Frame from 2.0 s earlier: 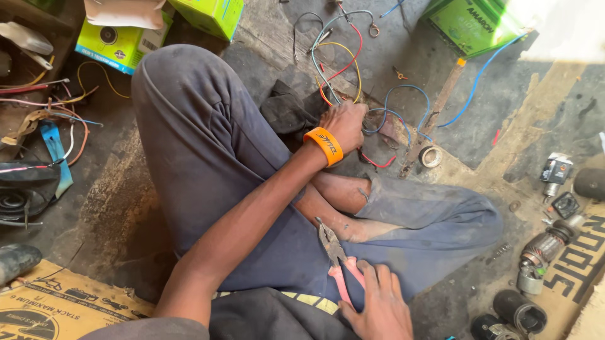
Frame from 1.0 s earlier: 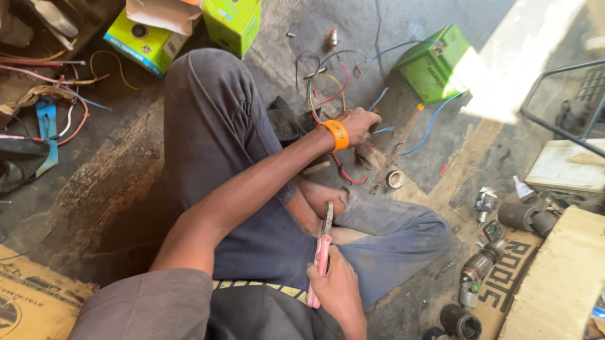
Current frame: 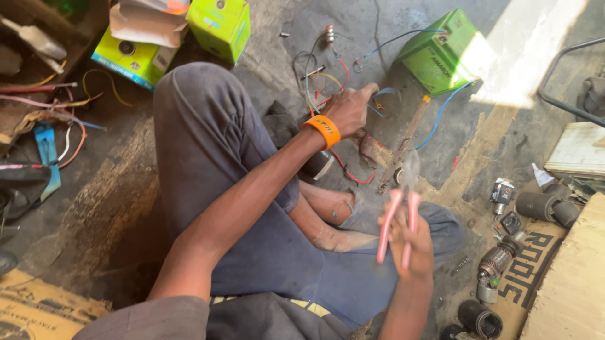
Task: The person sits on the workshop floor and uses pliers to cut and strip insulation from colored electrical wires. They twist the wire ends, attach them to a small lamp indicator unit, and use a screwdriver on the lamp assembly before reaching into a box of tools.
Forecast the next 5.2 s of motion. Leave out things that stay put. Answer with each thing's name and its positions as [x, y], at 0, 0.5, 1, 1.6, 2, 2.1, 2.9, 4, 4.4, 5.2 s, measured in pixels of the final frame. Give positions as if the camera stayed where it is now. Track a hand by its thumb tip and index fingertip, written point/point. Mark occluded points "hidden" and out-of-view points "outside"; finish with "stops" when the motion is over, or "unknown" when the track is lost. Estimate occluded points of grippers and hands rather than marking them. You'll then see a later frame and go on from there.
pink-handled pliers: [405, 200] [383, 153] [384, 153] [396, 155] [396, 156] [397, 156] [404, 155] [377, 156] stops
loose blue wire: [381, 93] [386, 107] [378, 99] [372, 58] [334, 50] stops
black indicator lamp with wire leads: [319, 165] [319, 165] [319, 165] [319, 165] [319, 165] [319, 165] [340, 149] hidden hidden hidden
left hand: [365, 103]/[372, 92] [381, 104]/[377, 103] [364, 99]/[370, 99] [347, 26]/[353, 24] [347, 113]/[339, 109] [338, 126]/[333, 119] [377, 126]/[375, 118] [367, 139]/[366, 133] [374, 112]/[374, 112] [373, 127]/[372, 127]
right hand: [397, 232]/[392, 200] [379, 185]/[371, 156] [380, 184]/[371, 155] [389, 184]/[384, 156] [390, 183]/[384, 158] [390, 183]/[385, 158] [397, 183]/[393, 158] [373, 187]/[365, 158] [379, 190]/[368, 161] [378, 194]/[364, 160]

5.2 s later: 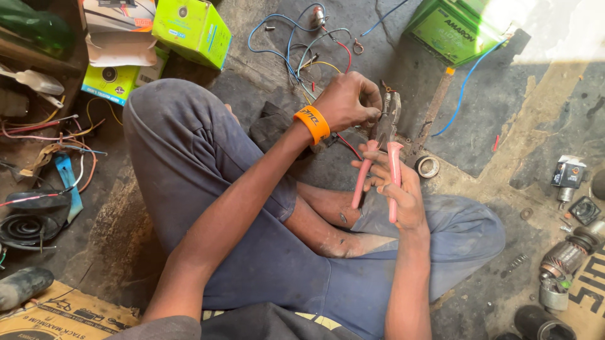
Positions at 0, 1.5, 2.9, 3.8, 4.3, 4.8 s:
pink-handled pliers: [383, 149] [414, 148] [405, 144] [382, 141] [378, 142] [377, 141]
black indicator lamp with wire leads: hidden [347, 132] [361, 129] [357, 116] [355, 113] [352, 108]
left hand: [375, 113]/[374, 113] [355, 204]/[360, 190] [352, 127]/[356, 113] [373, 117]/[373, 110] [370, 115]/[369, 110] [370, 117]/[363, 121]
right hand: [384, 191]/[368, 152] [407, 169]/[403, 151] [399, 175]/[391, 151] [376, 175]/[375, 143] [370, 172]/[361, 164] [371, 170]/[361, 156]

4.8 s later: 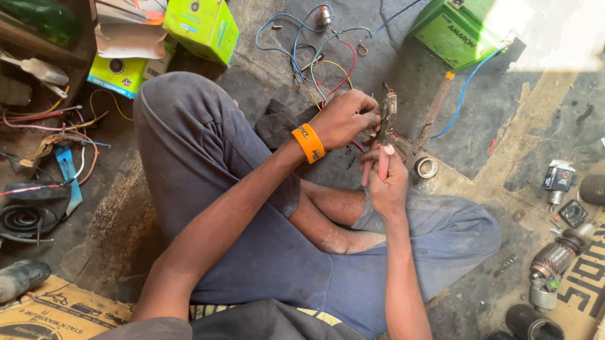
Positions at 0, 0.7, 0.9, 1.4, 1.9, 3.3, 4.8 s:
pink-handled pliers: [381, 144] [380, 141] [380, 138] [362, 140] [369, 145] [395, 136] [375, 137]
left hand: [376, 119]/[369, 123] [377, 114]/[375, 102] [376, 104]/[375, 95] [367, 104]/[369, 79] [361, 116]/[376, 84] [360, 118]/[367, 107] [366, 100]/[364, 97]
right hand: [374, 172]/[365, 158] [372, 175]/[365, 159] [370, 171]/[367, 154] [355, 169]/[349, 155] [364, 163]/[365, 147] [384, 156]/[377, 141] [369, 151]/[360, 146]

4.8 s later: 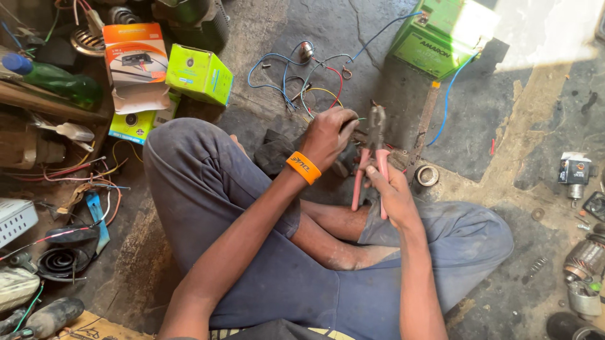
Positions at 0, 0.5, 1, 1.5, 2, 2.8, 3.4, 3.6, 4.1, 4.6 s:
pink-handled pliers: [373, 154] [367, 156] [375, 151] [379, 152] [378, 154] [373, 153] [408, 144] [406, 146] [398, 136] [398, 136]
black indicator lamp with wire leads: [346, 131] [347, 132] [348, 133] [345, 124] hidden hidden [350, 134] [357, 136] [365, 144] [365, 147]
left hand: [356, 122]/[355, 118] [362, 131]/[361, 128] [362, 132]/[361, 129] [363, 123]/[359, 116] [364, 142]/[355, 97] [352, 137]/[356, 114] [350, 139]/[352, 123] [355, 143]/[357, 130] [358, 150]/[365, 136] [370, 157]/[369, 139]
right hand: [369, 168]/[360, 164] [362, 174]/[358, 173] [362, 172]/[364, 167] [370, 166]/[362, 168] [361, 169]/[350, 162] [354, 177]/[356, 173] [387, 166]/[380, 159] [386, 161]/[396, 153] [381, 150]/[373, 148] [385, 148]/[382, 163]

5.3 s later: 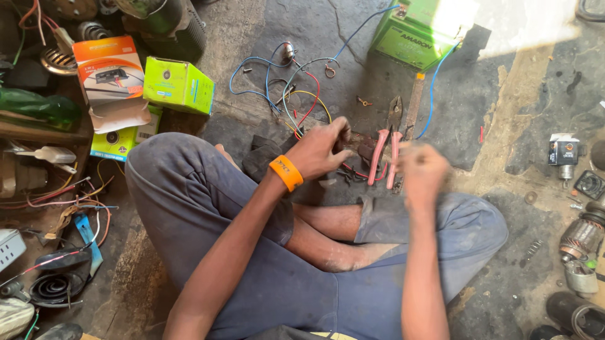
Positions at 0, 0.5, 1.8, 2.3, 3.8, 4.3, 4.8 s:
black indicator lamp with wire leads: [340, 144] [353, 148] [334, 132] [310, 170] stops
small wire piece with metal terminal: [364, 102] [364, 102] [364, 102] [364, 112] [372, 144] [363, 132] [356, 126]
left hand: [349, 153]/[343, 138] [361, 157]/[362, 139] [344, 129]/[339, 125] [322, 120]/[314, 108] [348, 140]/[340, 130] [356, 139]/[357, 128] [358, 131]/[360, 132]
right hand: [407, 145]/[406, 151] [368, 152]/[365, 148] [373, 114]/[375, 107] [368, 118]/[371, 105] [379, 148]/[399, 141] [371, 144]/[380, 138] [373, 161]/[389, 146]

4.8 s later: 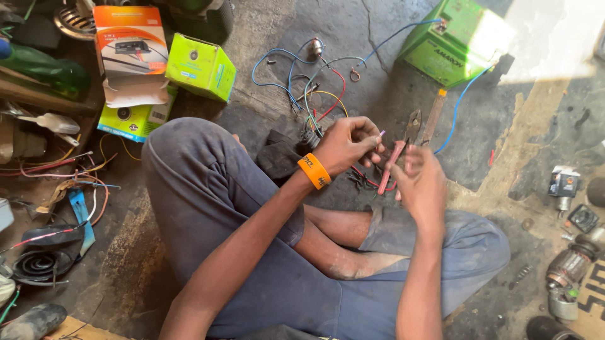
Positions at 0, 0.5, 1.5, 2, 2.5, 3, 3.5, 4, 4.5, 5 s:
pink-handled pliers: [404, 147] [403, 154] [408, 168] [390, 165] [384, 171] [411, 188] [427, 177] [403, 173] [408, 171] [396, 171]
small wire piece with metal terminal: [380, 135] [377, 132] [381, 124] [384, 129] [377, 139] [376, 160] [380, 151] [385, 150] [384, 149] [377, 148]
left hand: [378, 139]/[379, 141] [380, 140]/[382, 142] [378, 126]/[379, 133] [380, 133]/[381, 133] [378, 145]/[369, 145] [371, 168]/[368, 165] [375, 153]/[364, 167] [379, 150]/[378, 166] [375, 148]/[376, 164] [376, 150]/[372, 162]
right hand: [386, 171]/[403, 158] [383, 176]/[418, 159] [402, 180]/[402, 152] [381, 181]/[378, 162] [378, 182]/[374, 180] [383, 205]/[372, 202] [374, 194]/[359, 172] [368, 185]/[367, 169] [369, 187]/[366, 173] [368, 184]/[364, 178]

